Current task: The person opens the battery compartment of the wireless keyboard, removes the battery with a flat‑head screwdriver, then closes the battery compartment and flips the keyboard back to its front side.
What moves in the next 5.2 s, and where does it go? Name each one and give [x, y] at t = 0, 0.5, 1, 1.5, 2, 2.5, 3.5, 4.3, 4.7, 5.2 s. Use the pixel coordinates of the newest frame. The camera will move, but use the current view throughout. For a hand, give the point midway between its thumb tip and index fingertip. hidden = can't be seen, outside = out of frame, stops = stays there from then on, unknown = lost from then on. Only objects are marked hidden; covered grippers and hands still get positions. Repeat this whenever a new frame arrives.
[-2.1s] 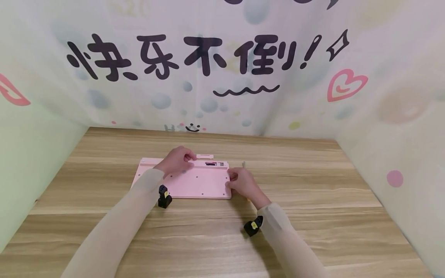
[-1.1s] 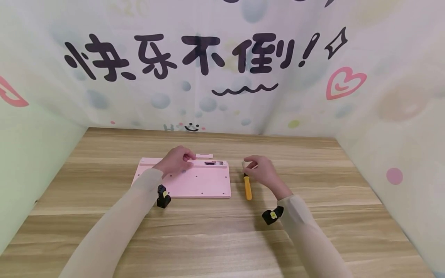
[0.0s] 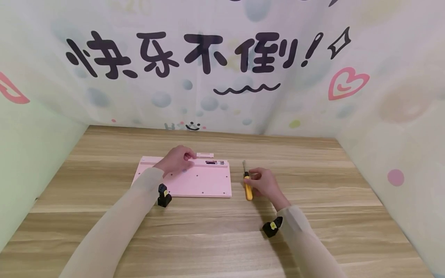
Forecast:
yellow-handled screwdriver: [248, 182] [248, 182] [247, 181] [247, 176] [244, 170] [243, 165] [240, 160] [236, 154] [234, 151] [232, 150]
right hand: [245, 176] [245, 177] [242, 175] [241, 172] [239, 169] [235, 165] [234, 161] [233, 155] [231, 152] [229, 152]

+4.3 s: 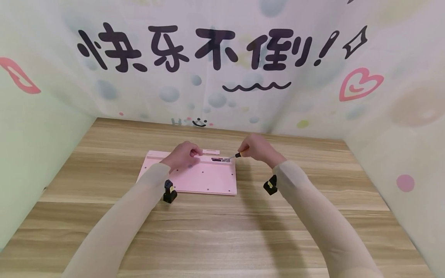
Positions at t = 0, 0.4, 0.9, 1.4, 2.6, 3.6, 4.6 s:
yellow-handled screwdriver: [244, 152] [242, 150] [239, 149] [232, 146] [242, 150] [239, 148] [249, 163]
right hand: [240, 154] [238, 150] [236, 150] [231, 141] [238, 151] [239, 147] [248, 164]

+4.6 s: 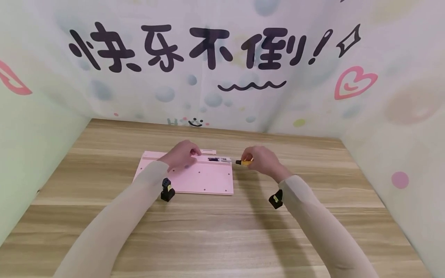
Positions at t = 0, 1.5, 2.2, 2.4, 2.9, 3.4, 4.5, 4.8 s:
yellow-handled screwdriver: [245, 163] [258, 174] [259, 180] [260, 179] [262, 180] stops
small black battery: [213, 159] [217, 159] [218, 159] [217, 159] [217, 158] [217, 157] [212, 150] [205, 149]
left hand: [198, 158] [217, 162] [216, 162] [216, 161] [216, 161] [219, 160] [215, 152] [209, 151]
right hand: [245, 164] [253, 175] [253, 180] [254, 180] [258, 180] [259, 179] [257, 173] [246, 173]

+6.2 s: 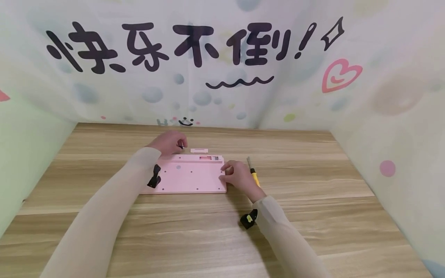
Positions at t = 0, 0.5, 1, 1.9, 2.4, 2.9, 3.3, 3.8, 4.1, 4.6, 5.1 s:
left hand: [183, 149] [180, 151] [180, 151] [181, 145] [183, 153] [181, 158] stops
right hand: [220, 174] [220, 174] [220, 174] [220, 174] [220, 174] [220, 174] [219, 174] [218, 172] [217, 162] [215, 150] [204, 145]

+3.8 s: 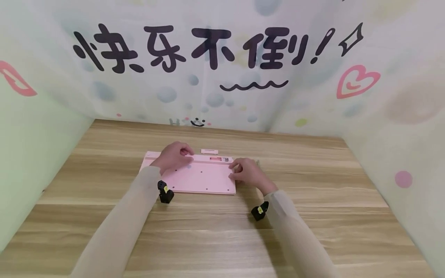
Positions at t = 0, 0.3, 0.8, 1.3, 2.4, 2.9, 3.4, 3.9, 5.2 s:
pink battery cover: [209, 151] [209, 151] [209, 151] [209, 151] [209, 151] [209, 150] [209, 147] [214, 149] [218, 158]
right hand: [228, 173] [228, 164] [226, 151] [215, 146] [209, 151] [209, 151] [211, 147] [216, 149] [219, 157]

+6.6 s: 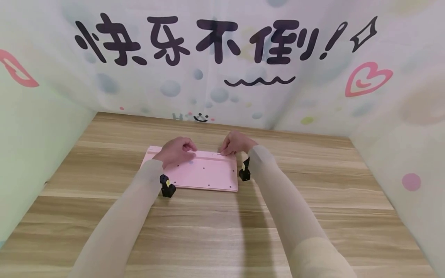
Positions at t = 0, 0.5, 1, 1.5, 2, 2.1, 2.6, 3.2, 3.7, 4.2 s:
left hand: [195, 154] [194, 154] [195, 154] [189, 152] [171, 155] [168, 157] [155, 163] [150, 165] stops
right hand: [221, 153] [220, 153] [221, 153] [220, 154] [228, 160] [229, 162] [235, 171] stops

